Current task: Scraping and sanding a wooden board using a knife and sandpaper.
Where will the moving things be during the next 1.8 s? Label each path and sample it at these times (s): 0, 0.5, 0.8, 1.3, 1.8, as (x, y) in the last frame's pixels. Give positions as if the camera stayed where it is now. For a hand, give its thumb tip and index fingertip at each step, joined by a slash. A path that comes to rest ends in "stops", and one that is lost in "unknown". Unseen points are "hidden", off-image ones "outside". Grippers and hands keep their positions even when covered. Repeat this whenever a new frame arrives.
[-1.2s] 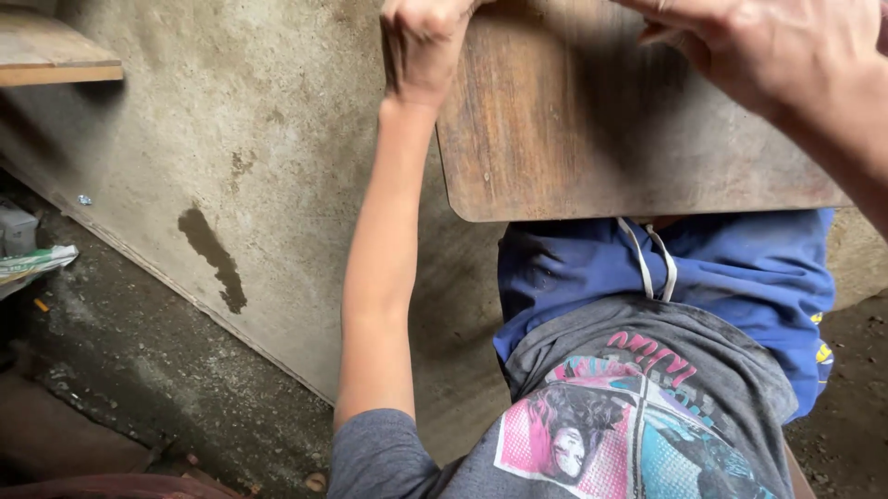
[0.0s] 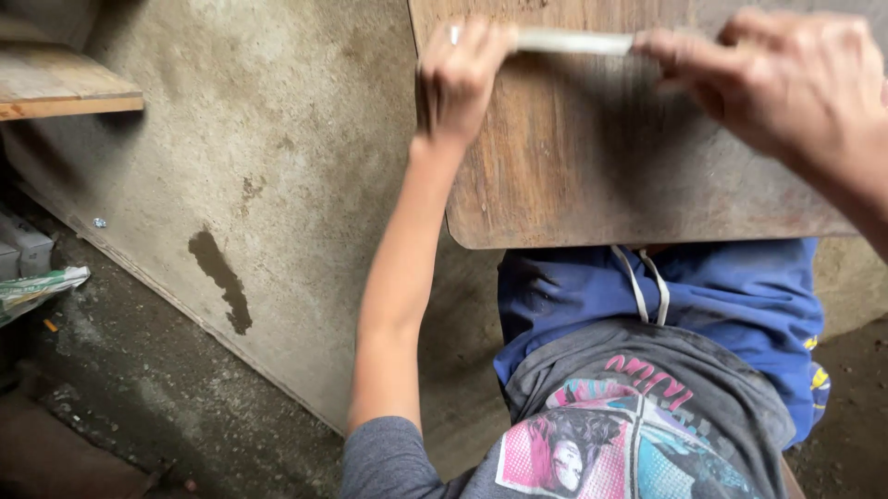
knife with black handle: (599, 43) outside (644, 6) (645, 149) (661, 19)
left hand: (508, 26)/(505, 35) outside (575, 17)/(564, 27) (573, 146)/(575, 164) (582, 31)/(583, 56)

